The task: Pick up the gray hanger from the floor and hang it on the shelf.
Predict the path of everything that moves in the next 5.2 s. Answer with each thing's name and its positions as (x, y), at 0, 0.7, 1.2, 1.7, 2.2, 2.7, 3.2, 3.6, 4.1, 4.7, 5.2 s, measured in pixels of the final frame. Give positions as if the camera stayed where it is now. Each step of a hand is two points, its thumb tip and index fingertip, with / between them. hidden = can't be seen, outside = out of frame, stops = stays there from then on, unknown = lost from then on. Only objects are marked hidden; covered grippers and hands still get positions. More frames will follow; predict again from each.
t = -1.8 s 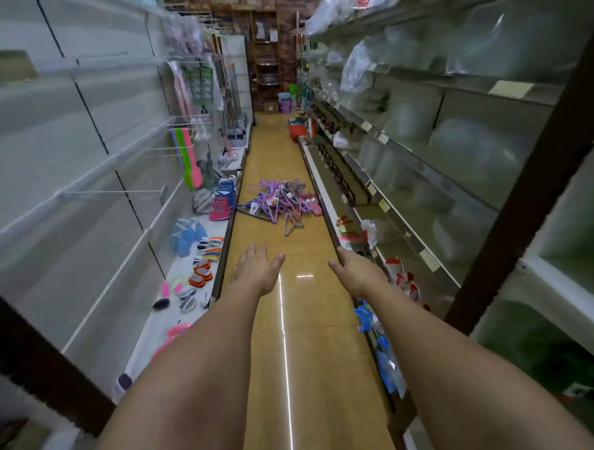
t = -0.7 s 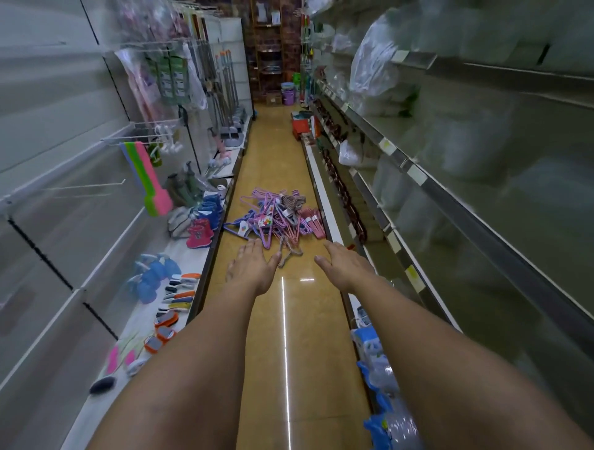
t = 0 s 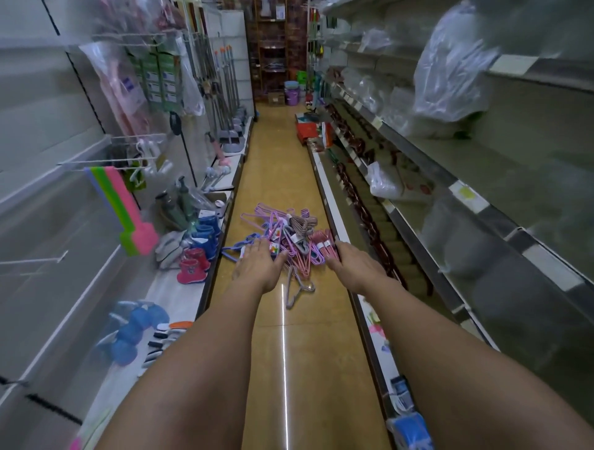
gray hanger bundle: (296, 287) (296, 287) (296, 287) (296, 287) (296, 287) (296, 287) (296, 287) (289, 287) (284, 255) (276, 181) (267, 146)
left hand: (286, 249)/(263, 233) (286, 184)/(272, 180) (282, 175)/(270, 173) (274, 176)/(266, 176) (285, 214)/(278, 214) (290, 263)/(284, 263) (291, 278)/(285, 276) (287, 277)/(287, 282) (280, 247)/(280, 254) (272, 182)/(275, 187) (263, 143)/(261, 140)
right hand: (326, 254)/(334, 239) (311, 180)/(316, 176) (303, 168)/(308, 166) (291, 172)/(297, 172) (298, 207)/(304, 207) (299, 266)/(300, 265) (296, 280)/(298, 277) (292, 278)/(294, 278) (287, 250)/(288, 251) (295, 186)/(296, 188) (279, 145)/(275, 145)

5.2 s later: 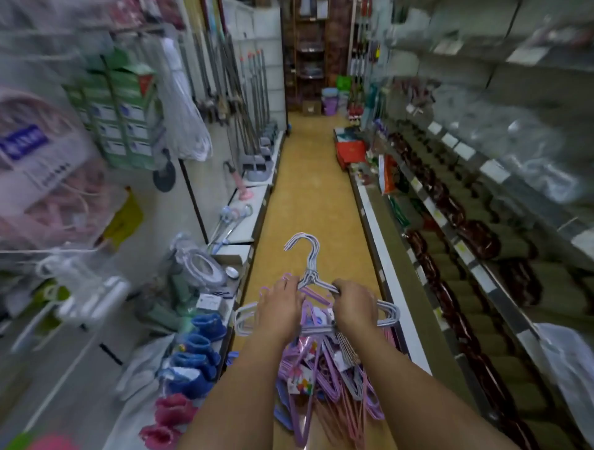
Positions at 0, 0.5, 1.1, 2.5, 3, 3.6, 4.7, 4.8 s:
gray hanger bundle: (316, 309) (261, 295) outside hidden hidden hidden hidden hidden
left hand: (304, 290)/(299, 274) (215, 290)/(216, 286) outside unknown
right hand: (344, 293)/(333, 284) (289, 265)/(279, 264) (121, 387)/(92, 390) unknown

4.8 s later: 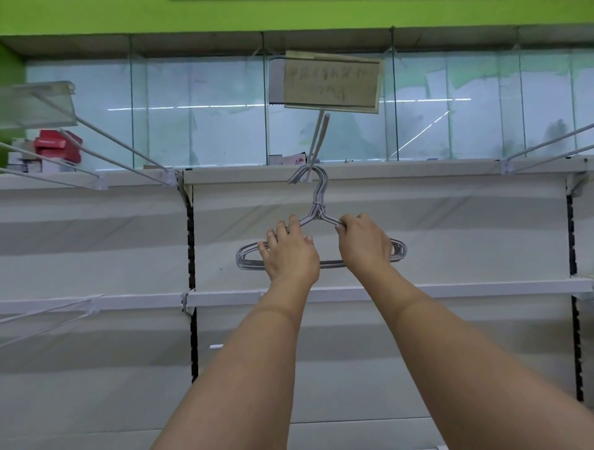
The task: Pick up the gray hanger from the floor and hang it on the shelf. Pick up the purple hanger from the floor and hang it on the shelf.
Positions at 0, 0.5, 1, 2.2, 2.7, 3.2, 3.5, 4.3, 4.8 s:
left hand: (304, 234)/(290, 213) (311, 271)/(297, 233) (335, 408)/(317, 386) unknown
right hand: (342, 220)/(344, 222) (378, 264)/(382, 233) (412, 415)/(417, 399) unknown

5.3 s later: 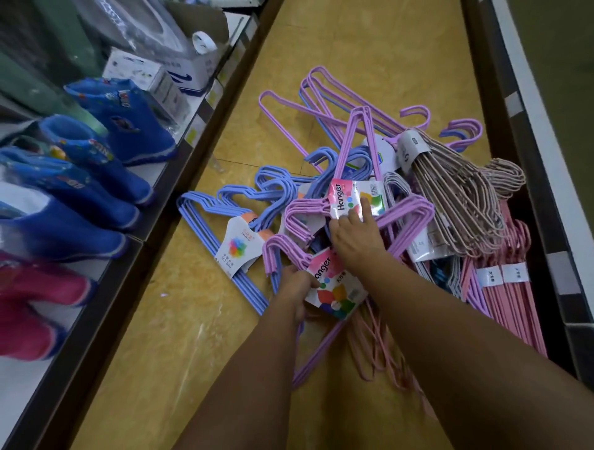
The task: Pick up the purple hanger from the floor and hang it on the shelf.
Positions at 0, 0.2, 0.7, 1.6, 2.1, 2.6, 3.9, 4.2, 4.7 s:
purple hanger bundle with colorful label: (334, 283) (332, 288) (314, 277) (276, 65) hidden hidden hidden hidden hidden
left hand: (316, 289)/(308, 276) (318, 276)/(305, 272) (290, 227)/(277, 227) unknown
right hand: (339, 234)/(339, 221) (339, 247)/(336, 230) (348, 253)/(344, 239) unknown

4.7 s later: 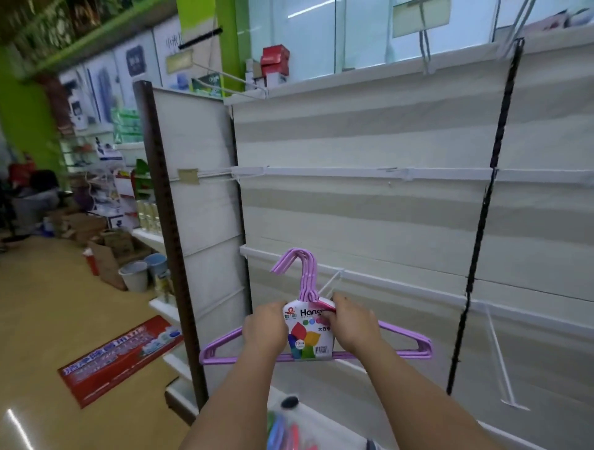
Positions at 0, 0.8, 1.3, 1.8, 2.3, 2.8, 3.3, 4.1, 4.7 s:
purple hanger bundle with colorful label: (309, 329) (385, 267) (416, 250) (401, 239) (390, 247) (401, 244) (405, 235) (408, 232) (398, 230)
left hand: (281, 316)/(289, 314) (364, 243)/(367, 243) (387, 218)/(387, 194) (381, 195)/(388, 183) (383, 206)/(382, 213) (395, 220)/(393, 219) (400, 210)/(400, 216) (402, 216)/(399, 209) (397, 252)/(387, 246)
right hand: (323, 306)/(329, 305) (400, 251)/(408, 257) (435, 235)/(443, 241) (416, 227)/(419, 230) (404, 233)/(405, 235) (409, 224)/(417, 225) (412, 213)/(418, 225) (416, 215)/(420, 223) (424, 263)/(433, 261)

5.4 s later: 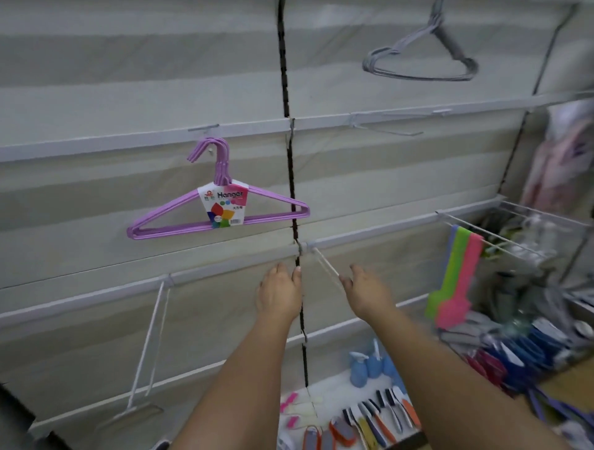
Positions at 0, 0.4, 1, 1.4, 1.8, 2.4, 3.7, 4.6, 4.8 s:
left hand: (295, 267)/(283, 268) (383, 310)/(369, 309) outside outside outside outside outside outside outside
right hand: (343, 274)/(353, 272) (436, 332)/(446, 332) outside outside outside outside outside outside outside

